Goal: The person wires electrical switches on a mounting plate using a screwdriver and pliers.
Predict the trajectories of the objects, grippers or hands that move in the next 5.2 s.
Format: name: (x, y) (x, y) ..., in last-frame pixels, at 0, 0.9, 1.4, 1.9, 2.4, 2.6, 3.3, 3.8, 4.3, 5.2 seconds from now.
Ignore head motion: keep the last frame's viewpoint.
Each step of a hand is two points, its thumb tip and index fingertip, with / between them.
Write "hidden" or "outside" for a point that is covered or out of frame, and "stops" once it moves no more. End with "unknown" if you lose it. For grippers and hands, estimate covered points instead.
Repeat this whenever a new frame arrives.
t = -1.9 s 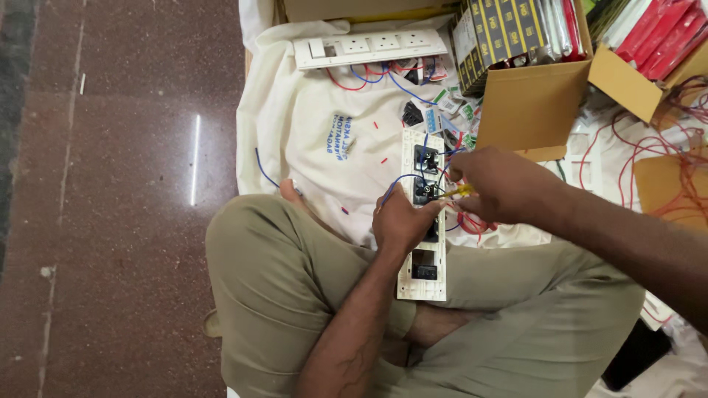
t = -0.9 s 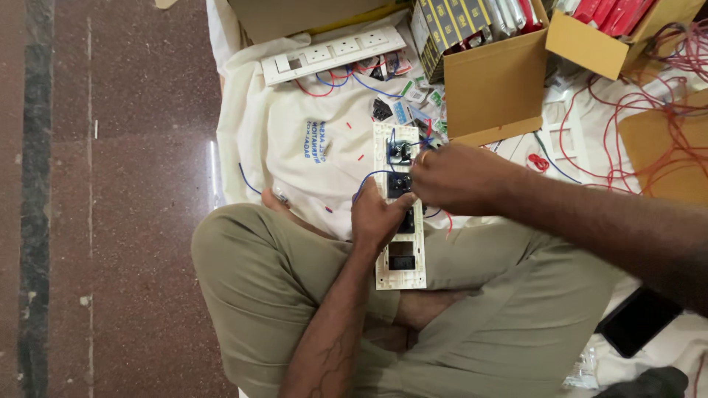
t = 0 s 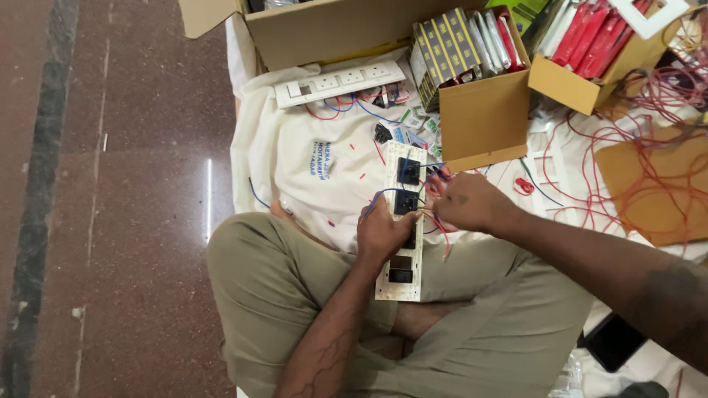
white switch mounting plate with black modules: (403, 221) (397, 229) (384, 238) (387, 222) stops
yellow screwdriver: (429, 208) (424, 212) (439, 188) (421, 195) (418, 188) stops
left hand: (419, 214)/(396, 199) (411, 222)/(388, 207) (386, 223)/(350, 210) (434, 237)/(421, 232) (410, 216)/(410, 217) (398, 202)/(391, 204) (403, 204)/(395, 207) (394, 200)/(392, 203) (387, 181)/(397, 195) (423, 194)/(427, 201)
right hand: (435, 208)/(447, 206) (432, 203)/(444, 204) (434, 197)/(435, 186) (422, 207)/(423, 192) (423, 226)/(419, 212) (409, 212)/(407, 205) (448, 167)/(453, 161) (463, 178)/(470, 163) (410, 202)/(420, 198) (439, 166)/(434, 170)

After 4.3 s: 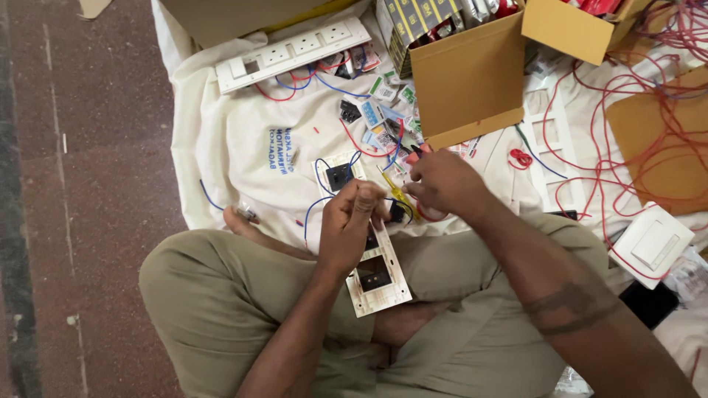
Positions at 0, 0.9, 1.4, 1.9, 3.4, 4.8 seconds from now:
short red wire: hidden (407, 191) (419, 252) (337, 222) (364, 218) (403, 227)
left hand: (367, 189)/(384, 200) (409, 205)/(417, 210) (408, 264)/(404, 281) (318, 199)/(334, 200) (334, 202)/(274, 186) (401, 221)/(406, 222)
right hand: (407, 194)/(419, 188) (431, 166)/(425, 169) (565, 108)/(549, 117) (386, 262)/(372, 227) (392, 219)/(394, 210) (418, 229)/(409, 216)

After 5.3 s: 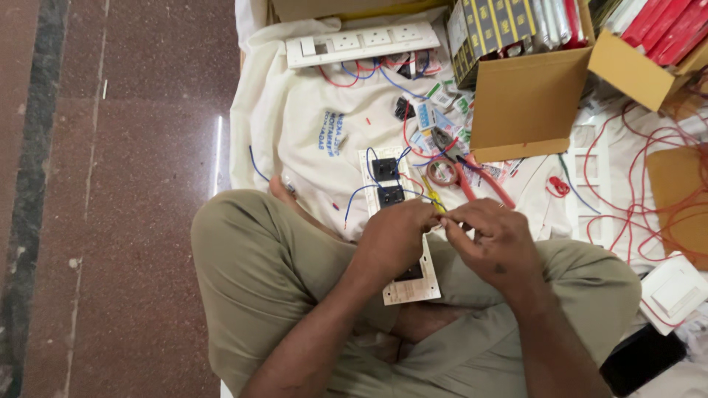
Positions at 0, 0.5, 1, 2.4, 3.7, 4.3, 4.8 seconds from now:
yellow screwdriver: (434, 195) (434, 195) (434, 195) (434, 195) (434, 195) (434, 195) (448, 197)
short red wire: (436, 220) (434, 217) (427, 215) (432, 212) (428, 202) (404, 238) (402, 238)
left hand: (424, 226)/(434, 221) (420, 213)/(421, 209) (426, 210)/(423, 210) (424, 205)/(430, 203) (429, 197)/(431, 197) (405, 193)/(391, 201) (404, 230)/(406, 212)
right hand: (446, 225)/(447, 216) (447, 215)/(443, 214) (438, 226)/(437, 215) (441, 222)/(441, 207) (443, 202)/(447, 197) (445, 196)/(448, 195) (457, 189)/(464, 180)

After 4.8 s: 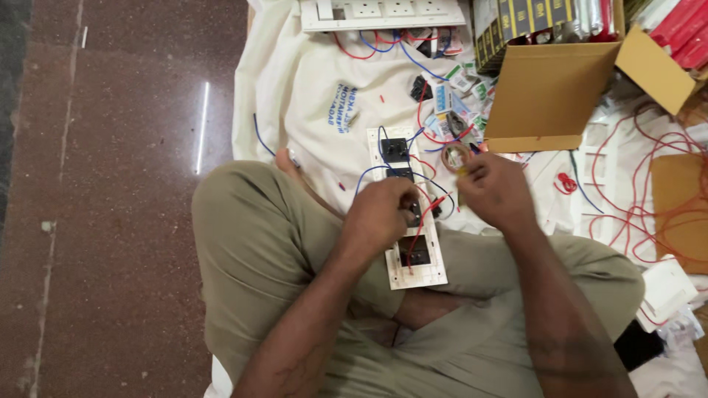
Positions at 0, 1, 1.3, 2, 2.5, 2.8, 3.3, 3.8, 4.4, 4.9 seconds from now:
yellow screwdriver: (462, 186) (451, 149) (483, 161) (392, 190) (390, 201) (385, 209) (391, 209) (397, 206) (396, 206) (475, 200)
short red wire: (420, 227) (421, 229) (427, 217) (427, 217) (427, 217) (427, 217) (427, 217) (427, 217) (446, 221) (460, 224)
red tape roll: (455, 156) (447, 174) stops
left hand: (410, 217)/(413, 199) (438, 224)/(395, 182) (438, 217)/(387, 173) (460, 262)/(458, 249) (460, 262)/(460, 255) (464, 258)/(461, 254) (464, 257)/(459, 252) (460, 258)/(459, 249) (469, 256)/(462, 251) (469, 231)/(461, 230)
right hand: (461, 178)/(469, 169) (474, 170)/(465, 179) (512, 156)/(489, 152) (440, 197)/(453, 161) (434, 198)/(452, 192) (431, 220)/(434, 205) (443, 221)/(446, 208) (440, 218)/(452, 208) (457, 224)/(439, 214) (467, 204)/(459, 199)

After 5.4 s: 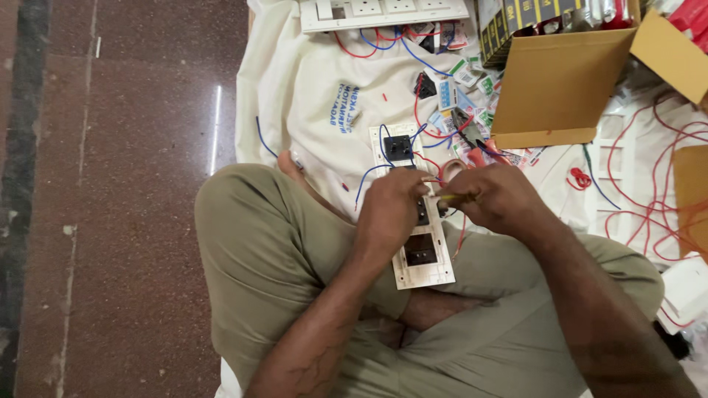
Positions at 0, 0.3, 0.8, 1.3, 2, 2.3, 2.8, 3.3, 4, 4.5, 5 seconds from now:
white switch mounting plate with black modules: (410, 206) (410, 206) (410, 205) (412, 202) (419, 198) (417, 194) (416, 181) (420, 177) (422, 178) (423, 174) (424, 172)
yellow screwdriver: (456, 198) (461, 196) (465, 202) (461, 202) (461, 200) (460, 198) (460, 189) (486, 206) (476, 204) stops
short red wire: (462, 227) (464, 224) (474, 232) (474, 235) (477, 244) (476, 240) (472, 232) stops
left hand: (424, 184)/(430, 175) (430, 201)/(430, 200) (424, 200)/(413, 188) (410, 197)/(386, 184) (417, 200)/(394, 181) (419, 197)/(396, 178) (422, 193)/(402, 162) (424, 194)/(410, 165) (430, 199)/(430, 183) (446, 204)/(441, 189) (446, 203)/(443, 192)
right hand: (452, 205)/(448, 198) (457, 201)/(452, 194) (459, 209)/(450, 202) (458, 214)/(447, 204) (443, 215)/(444, 205) (440, 212)/(442, 204) (439, 201)/(440, 188) (472, 214)/(476, 190) (462, 215)/(474, 200) (462, 207)/(471, 191) (462, 212)/(478, 190)

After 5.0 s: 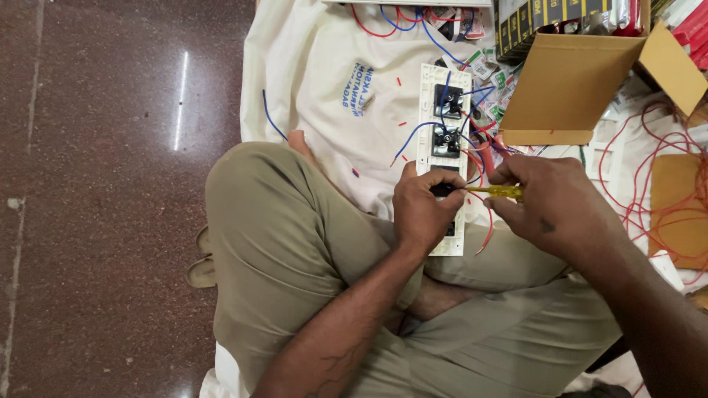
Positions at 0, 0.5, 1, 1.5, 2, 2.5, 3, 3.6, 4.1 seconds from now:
white switch mounting plate with black modules: (444, 160) (443, 162) (439, 165) (438, 166) (435, 169) (437, 172) (437, 175) (441, 175) (432, 176)
yellow screwdriver: (498, 191) (492, 189) (485, 189) (473, 185) (472, 185) (473, 189) (468, 189) (474, 192) hidden
left hand: (461, 194)/(460, 182) (459, 195)/(459, 181) (458, 195)/(455, 178) (456, 194)/(452, 179) (452, 194)/(449, 180) (453, 196)/(449, 181) (458, 195)/(449, 182) (456, 200)/(452, 184) (451, 197)/(440, 183)
right hand: (485, 204)/(501, 182) (484, 202)/(498, 183) (474, 198)/(489, 183) (477, 192)/(501, 182) (474, 196)/(473, 177) (474, 208)/(472, 179) (475, 191)/(495, 184) (484, 196)/(479, 182) (478, 209)/(485, 199)

